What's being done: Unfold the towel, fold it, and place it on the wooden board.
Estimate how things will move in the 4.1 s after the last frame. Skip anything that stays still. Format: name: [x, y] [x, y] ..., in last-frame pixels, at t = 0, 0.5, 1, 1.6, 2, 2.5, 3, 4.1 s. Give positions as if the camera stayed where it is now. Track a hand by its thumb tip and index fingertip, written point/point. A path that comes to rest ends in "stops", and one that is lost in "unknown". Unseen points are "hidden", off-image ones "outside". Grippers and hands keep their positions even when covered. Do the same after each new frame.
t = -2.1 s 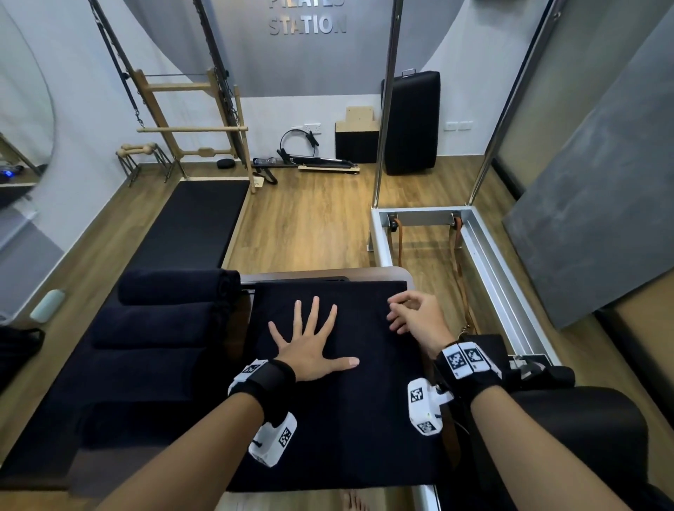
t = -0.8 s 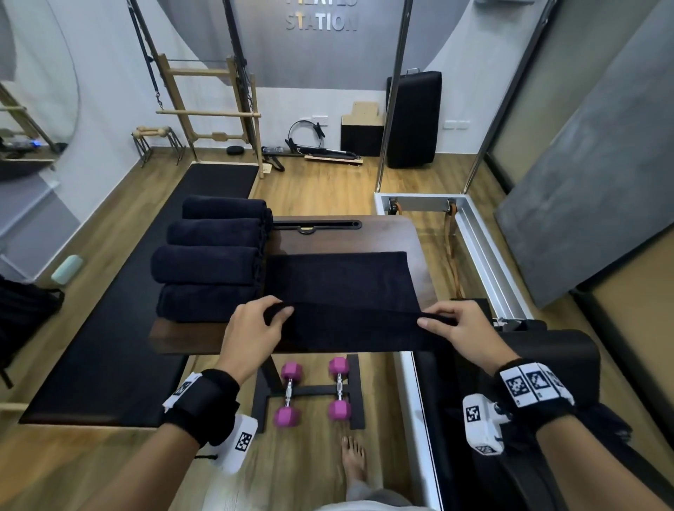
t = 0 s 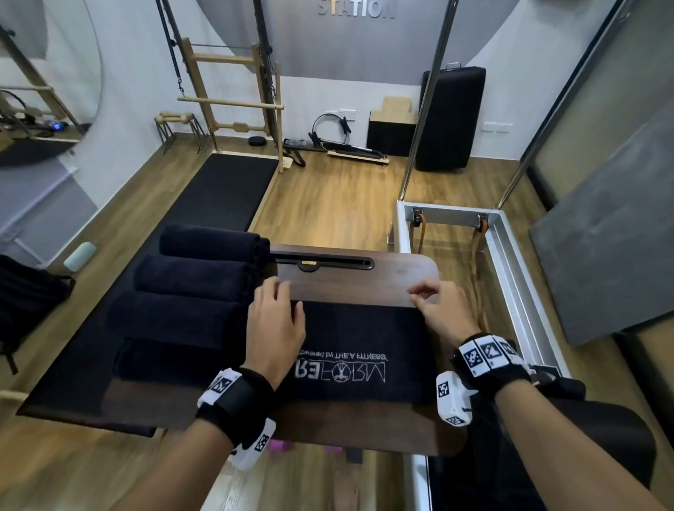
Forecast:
dark navy towel with logo: [350, 352] [346, 355] [353, 365] [349, 368] [350, 365] [352, 363] [351, 361] [351, 349]
left hand: [299, 305]/[294, 293] [337, 349]/[320, 356] [342, 397]/[342, 356] [293, 452]/[306, 443] [299, 423]/[299, 416] [313, 406]/[291, 401] [315, 401]/[292, 394] [330, 364]/[326, 359]
right hand: [413, 297]/[409, 293] [409, 340]/[402, 341] [360, 459]/[354, 436] [382, 467]/[364, 443] [364, 470]/[360, 429] [384, 423]/[381, 412] [362, 442]/[357, 424] [364, 386]/[361, 372]

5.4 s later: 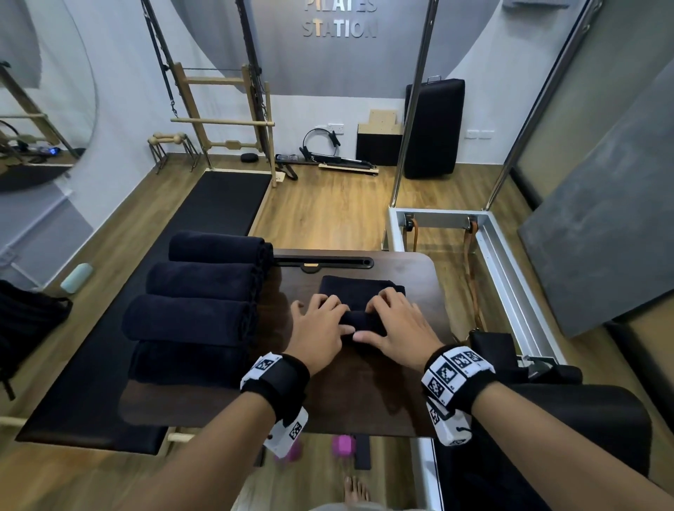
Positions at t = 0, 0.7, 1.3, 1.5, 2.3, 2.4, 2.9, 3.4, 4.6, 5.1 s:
dark navy towel with logo: [360, 316] [354, 310] [358, 312] [357, 317] [218, 221] [196, 229] [197, 244] [193, 250] stops
left hand: [346, 325]/[348, 311] [330, 289]/[327, 280] [335, 282]/[320, 292] [335, 286]/[323, 294] [184, 186]/[183, 196] [165, 196]/[166, 208] [158, 226]/[174, 238] [169, 201]/[162, 181] outside/[642, 507] [639, 505]/[638, 501]
right hand: [357, 333]/[369, 314] [368, 295]/[368, 291] [380, 291]/[386, 312] [380, 296]/[385, 314] [245, 214]/[253, 211] [221, 224]/[231, 213] [236, 231]/[264, 227] [259, 238]/[256, 242] outside outside

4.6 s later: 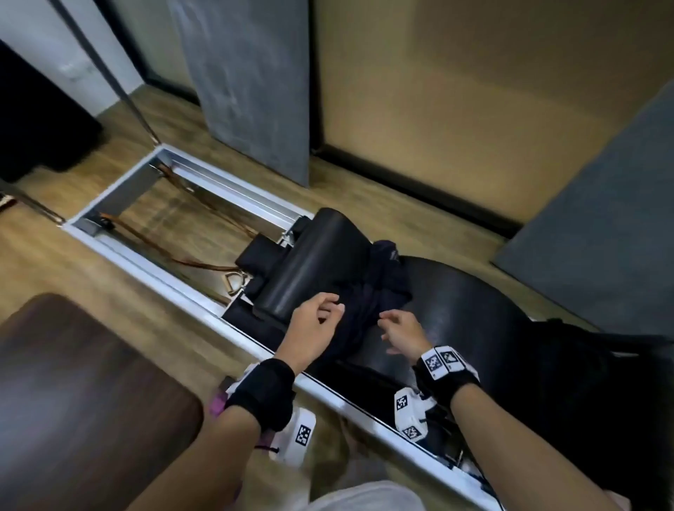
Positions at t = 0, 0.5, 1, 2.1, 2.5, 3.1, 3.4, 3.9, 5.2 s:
dark navy towel with logo: [366, 295] [366, 295] [364, 295] outside outside outside outside outside [79, 465]
left hand: [342, 307]/[340, 303] [353, 288]/[353, 286] [343, 292]/[343, 289] outside outside unknown
right hand: [380, 322]/[379, 317] [394, 301]/[397, 296] [383, 279]/[380, 279] outside unknown

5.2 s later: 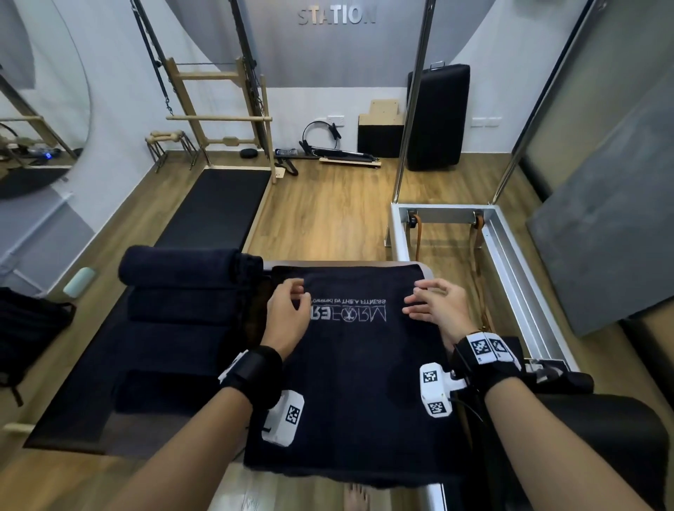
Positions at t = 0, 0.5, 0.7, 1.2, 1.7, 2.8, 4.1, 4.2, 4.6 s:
dark navy towel with logo: [353, 369] [349, 394] [352, 405] [350, 389] [351, 376] [351, 376] [357, 319] stops
left hand: [303, 295]/[302, 283] [274, 435]/[273, 421] [276, 458]/[267, 448] [295, 356]/[292, 361] [314, 320]/[312, 310] [311, 460]/[299, 428] [268, 268]/[272, 275] [275, 264]/[277, 272] [283, 274]/[280, 278]
right hand: [417, 292]/[417, 289] [433, 428]/[439, 430] [441, 458]/[453, 455] [416, 367]/[419, 376] [391, 310]/[392, 310] [418, 440]/[418, 425] [438, 259]/[433, 257] [429, 257]/[426, 256] [414, 269]/[413, 269]

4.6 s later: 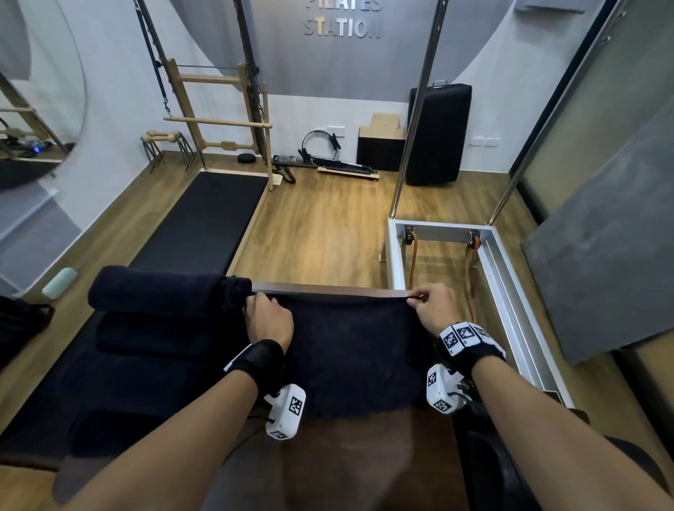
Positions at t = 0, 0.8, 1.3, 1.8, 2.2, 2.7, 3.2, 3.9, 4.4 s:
dark navy towel with logo: [350, 356] [348, 354] [352, 359] [316, 435] [306, 494] outside outside [328, 386] [332, 415]
left hand: [271, 301]/[267, 305] [275, 300]/[279, 302] [263, 294]/[260, 289] [159, 317]/[140, 319] [123, 335]/[119, 324] [96, 346]/[104, 330] [73, 397]/[78, 386] [150, 288]/[157, 280] [242, 450]/[234, 483]
right hand: [411, 301]/[410, 302] [412, 303]/[416, 301] [462, 301]/[460, 293] [510, 351]/[509, 337] [579, 353]/[577, 365] [627, 372]/[621, 384] [664, 442]/[651, 452] [559, 315]/[550, 325] [441, 467]/[432, 490]

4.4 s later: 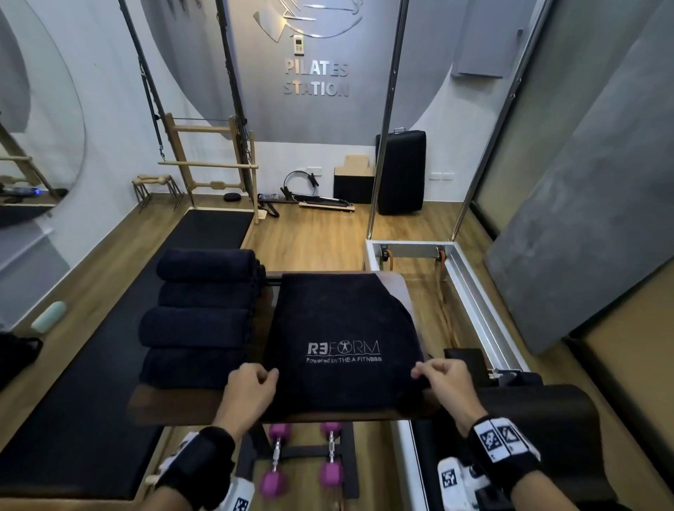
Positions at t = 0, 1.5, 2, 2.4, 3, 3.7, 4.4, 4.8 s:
dark navy towel with logo: [339, 339] [342, 347] [341, 349] [343, 346] [345, 341] [342, 348] [344, 337] [351, 324]
left hand: [275, 370]/[270, 393] [353, 331]/[343, 290] [353, 331]/[342, 290] [354, 330]/[343, 288] [338, 327]/[330, 317] [275, 428]/[305, 383] [284, 334]/[287, 333] [288, 289]/[290, 286]
right hand: [418, 366]/[413, 378] [395, 296]/[390, 288] [398, 282]/[402, 294] [399, 285]/[406, 288] [393, 308]/[393, 310] [418, 427]/[390, 381] [417, 350]/[418, 346] [401, 290]/[402, 289]

